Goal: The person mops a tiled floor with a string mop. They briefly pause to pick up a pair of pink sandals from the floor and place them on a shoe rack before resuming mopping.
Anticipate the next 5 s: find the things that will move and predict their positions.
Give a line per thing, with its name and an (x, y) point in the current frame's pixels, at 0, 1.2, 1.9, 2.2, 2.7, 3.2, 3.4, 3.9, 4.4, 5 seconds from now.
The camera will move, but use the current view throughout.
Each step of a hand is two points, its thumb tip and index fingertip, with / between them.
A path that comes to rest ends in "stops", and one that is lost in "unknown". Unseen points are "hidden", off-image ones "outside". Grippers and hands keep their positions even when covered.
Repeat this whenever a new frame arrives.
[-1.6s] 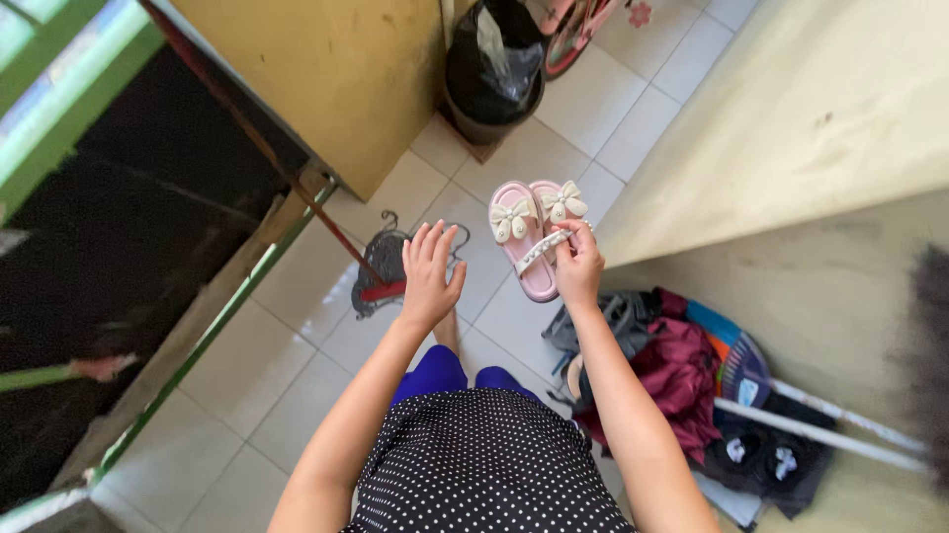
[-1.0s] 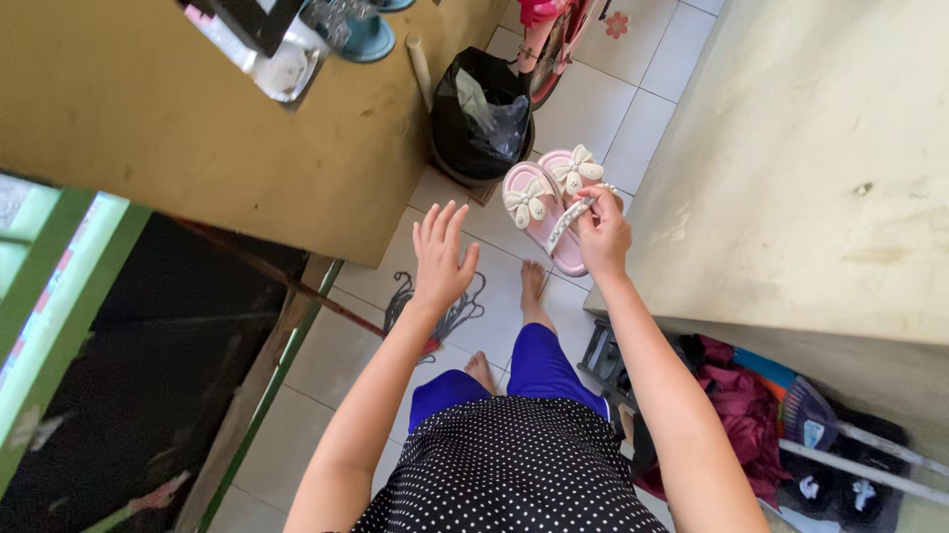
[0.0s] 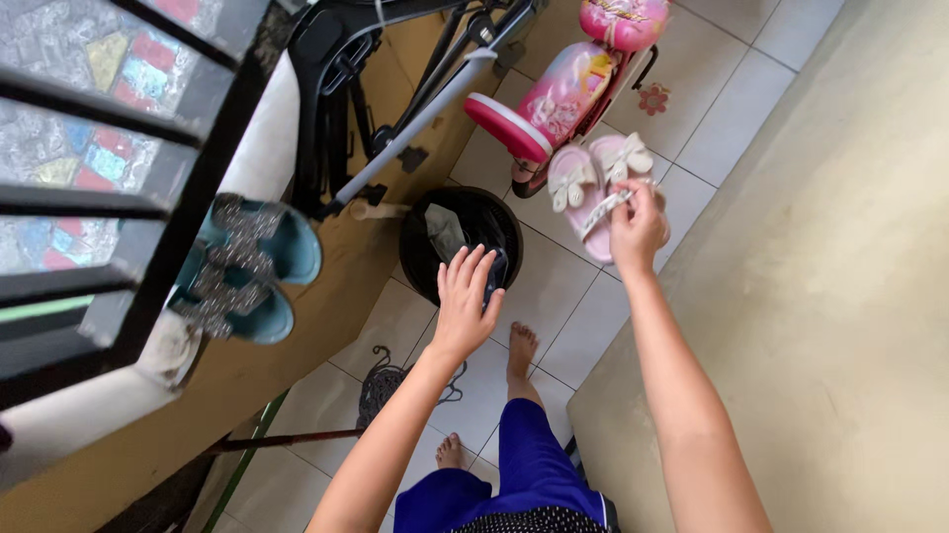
pair of pink sandals with white bows: (599, 190) (557, 113) (568, 109) (568, 109) (568, 109) (568, 109) (568, 109) (568, 109) hidden hidden
gray string mop with red handle: (360, 432) (360, 432) (360, 432) (360, 432) (360, 432) (360, 432) (360, 432) (360, 432) (368, 435) (360, 452)
left hand: (499, 293)/(491, 254) (498, 224)/(488, 190) (480, 255)/(466, 221) (450, 302)/(432, 269) (368, 432)/(339, 407) outside outside outside outside outside
right hand: (619, 200)/(620, 185) (564, 100)/(560, 91) (550, 184)/(560, 149) (507, 250)/(513, 215) (392, 394)/(384, 362) outside outside (163, 525)/(151, 489) (150, 439)/(154, 402) outside/(162, 518)

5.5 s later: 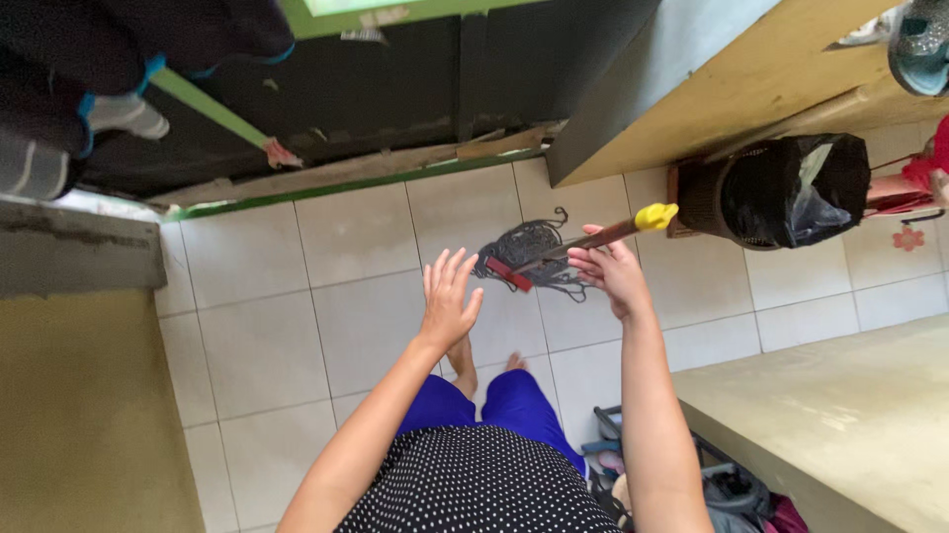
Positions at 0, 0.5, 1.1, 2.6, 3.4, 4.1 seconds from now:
gray string mop with red handle: (519, 269) (521, 286) (515, 298) (533, 317) (553, 233) (501, 349)
left hand: (480, 292)/(473, 257) (481, 379)/(474, 345) (456, 519)/(453, 487) outside outside outside
right hand: (596, 239)/(587, 230) (598, 352)/(569, 349) (557, 476)/(563, 442) outside (585, 454)/(587, 436) outside

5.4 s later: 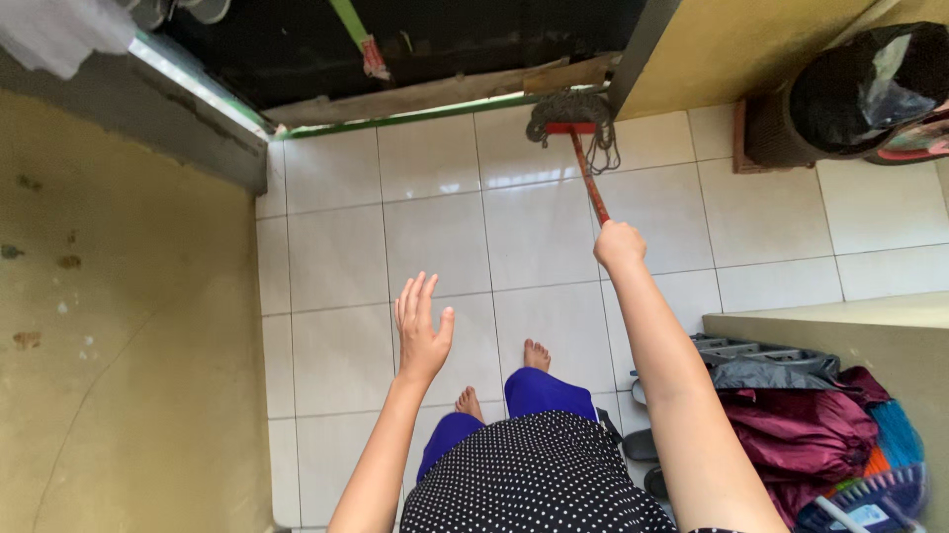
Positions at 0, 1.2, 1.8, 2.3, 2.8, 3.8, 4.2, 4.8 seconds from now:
gray string mop with red handle: (572, 133) (500, 312) (509, 226) (517, 152) (507, 201) (470, 291) (478, 204) (477, 156)
left hand: (448, 310)/(433, 277) (444, 384)/(437, 349) (434, 334)/(421, 301) (413, 319)/(396, 289) (406, 366)/(392, 334) (427, 367)/(413, 332) (414, 330)/(397, 298) (395, 342)/(375, 313)
right hand: (609, 238)/(610, 234) (574, 436)/(572, 421) (593, 314)/(586, 302) (582, 243)/(579, 238) (567, 302)/(565, 292) (547, 387)/(553, 373) (558, 291)/(557, 284) (540, 245)/(538, 242)

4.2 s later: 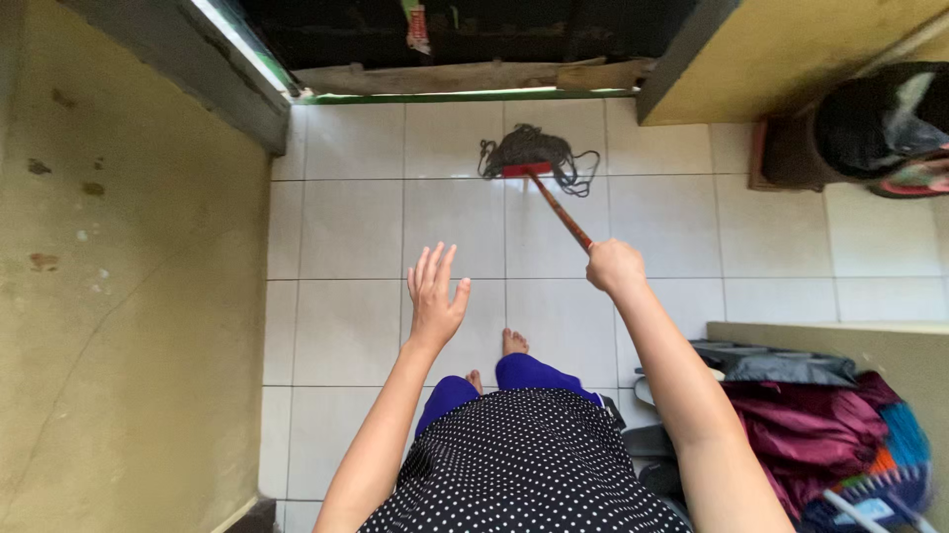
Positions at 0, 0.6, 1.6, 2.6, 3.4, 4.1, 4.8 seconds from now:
gray string mop with red handle: (531, 172) (530, 128) (469, 285) (486, 161) (473, 156) (425, 288) (424, 210)
left hand: (467, 282)/(452, 249) (447, 292)/(429, 261) (414, 359)/(407, 323) (400, 297)/(388, 262) (392, 319)/(381, 285) (387, 366)/(379, 331) (361, 331)/(349, 298)
right hand: (601, 265)/(598, 258) (580, 222)/(577, 220) (547, 399)/(541, 380) (546, 251)/(543, 247) (523, 272)/(522, 262) (511, 394)/(507, 378) (500, 287)/(498, 281)

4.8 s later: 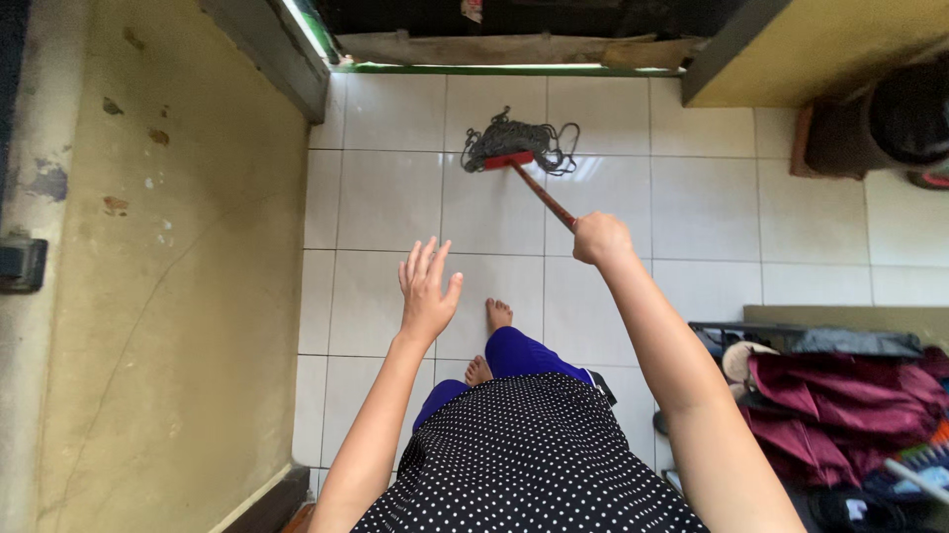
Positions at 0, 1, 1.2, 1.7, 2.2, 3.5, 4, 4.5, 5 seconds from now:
gray string mop with red handle: (513, 163) (497, 91) (490, 111) (450, 206) (439, 216) (440, 67) (412, 122) (356, 208) (349, 208)
left hand: (459, 277)/(448, 244) (440, 232)/(427, 200) (438, 242)/(428, 210) (425, 273)/(418, 239) (391, 283)/(386, 247) (368, 215)/(362, 185) (333, 252)/(330, 220) (296, 286)/(295, 253) (283, 276)/(280, 244)
right hand: (589, 242)/(583, 237) (565, 203)/(558, 193) (548, 225)/(545, 213) (533, 323)/(526, 301) (507, 303)/(510, 304) (488, 175)/(491, 176) (461, 239)/(466, 240) (416, 317)/(424, 318) (412, 297)/(421, 301)

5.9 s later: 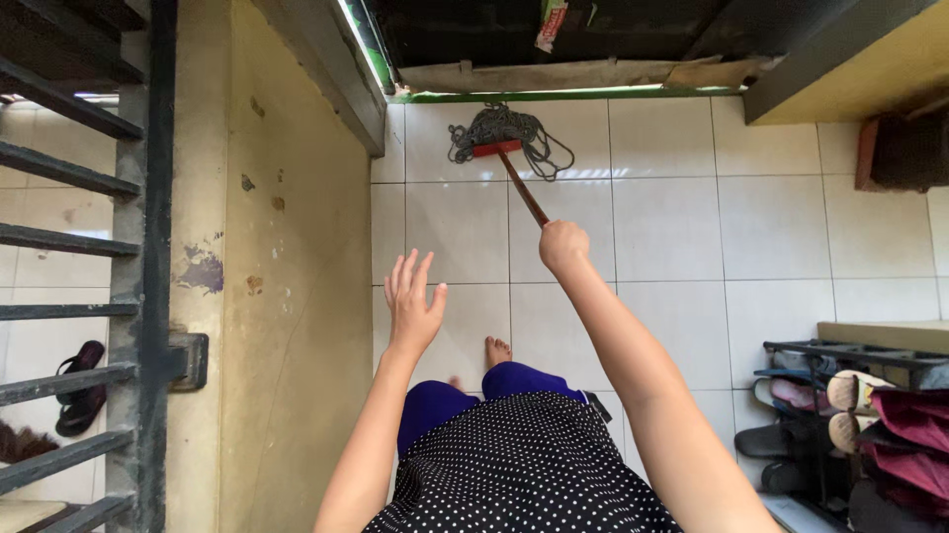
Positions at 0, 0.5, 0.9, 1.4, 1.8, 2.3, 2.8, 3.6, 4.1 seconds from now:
gray string mop with red handle: (500, 151) (480, 152) (453, 205) (424, 276) (418, 265) (429, 194) (443, 141) (420, 223) (396, 321)
left hand: (442, 287)/(430, 256) (408, 293)/(397, 259) (377, 311)/(369, 275) (370, 325)/(368, 288) (357, 314)/(352, 280) (358, 310)/(346, 277) (361, 353)/(347, 321) (348, 408)/(339, 375) (340, 436)/(335, 401)
right hand: (553, 236)/(554, 236) (543, 254)/(542, 248) (510, 308)/(515, 309) (494, 388)/(497, 385) (497, 361)/(499, 352) (514, 280)/(514, 274) (489, 251)/(495, 244) (467, 340)/(473, 336) (452, 436)/(458, 428)

